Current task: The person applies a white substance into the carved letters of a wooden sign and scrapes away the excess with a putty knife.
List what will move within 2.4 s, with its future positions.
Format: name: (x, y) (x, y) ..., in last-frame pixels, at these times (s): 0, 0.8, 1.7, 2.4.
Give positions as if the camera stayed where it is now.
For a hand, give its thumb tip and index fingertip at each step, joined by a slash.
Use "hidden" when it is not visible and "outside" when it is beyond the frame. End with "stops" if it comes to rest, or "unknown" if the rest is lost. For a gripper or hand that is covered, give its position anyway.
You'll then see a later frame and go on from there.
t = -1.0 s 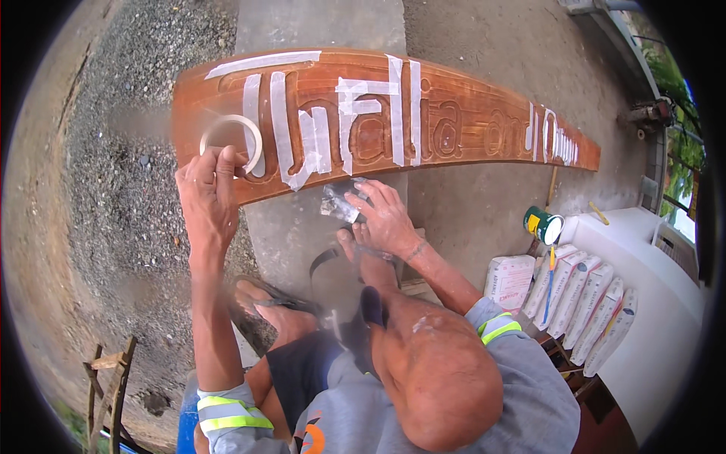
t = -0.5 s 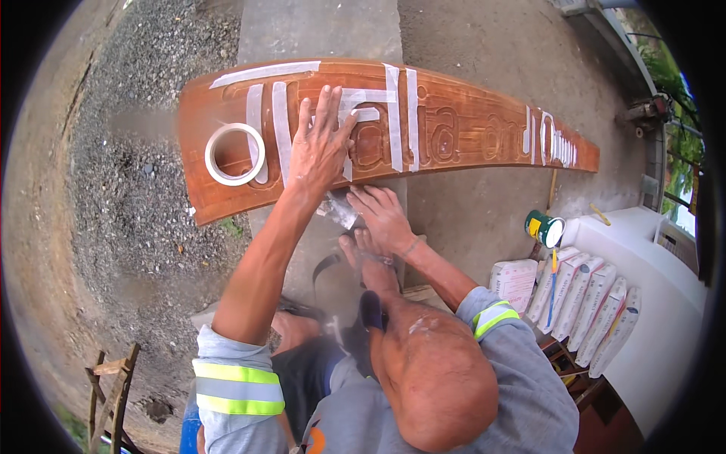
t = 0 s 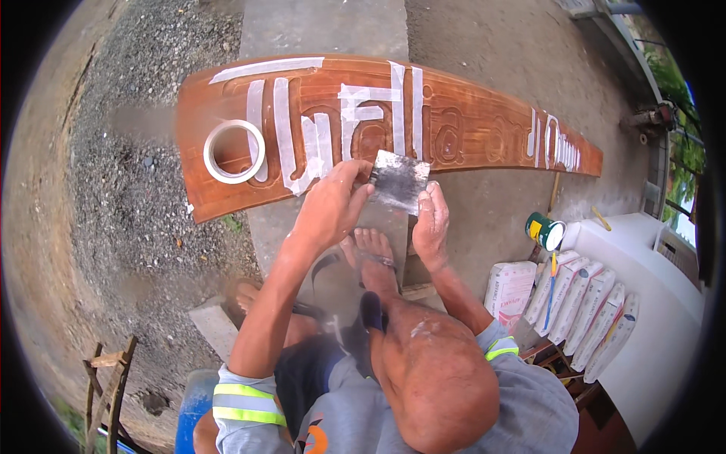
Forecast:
flat metal putty scraper: (399, 182) (396, 110) (376, 98) (381, 105)
left hand: (370, 186)/(366, 168) (353, 101)/(341, 95) (348, 102)/(338, 95) (346, 102)/(338, 94)
right hand: (426, 192)/(416, 192) (391, 106)/(373, 117) (374, 113)/(382, 109) (374, 120)/(380, 120)

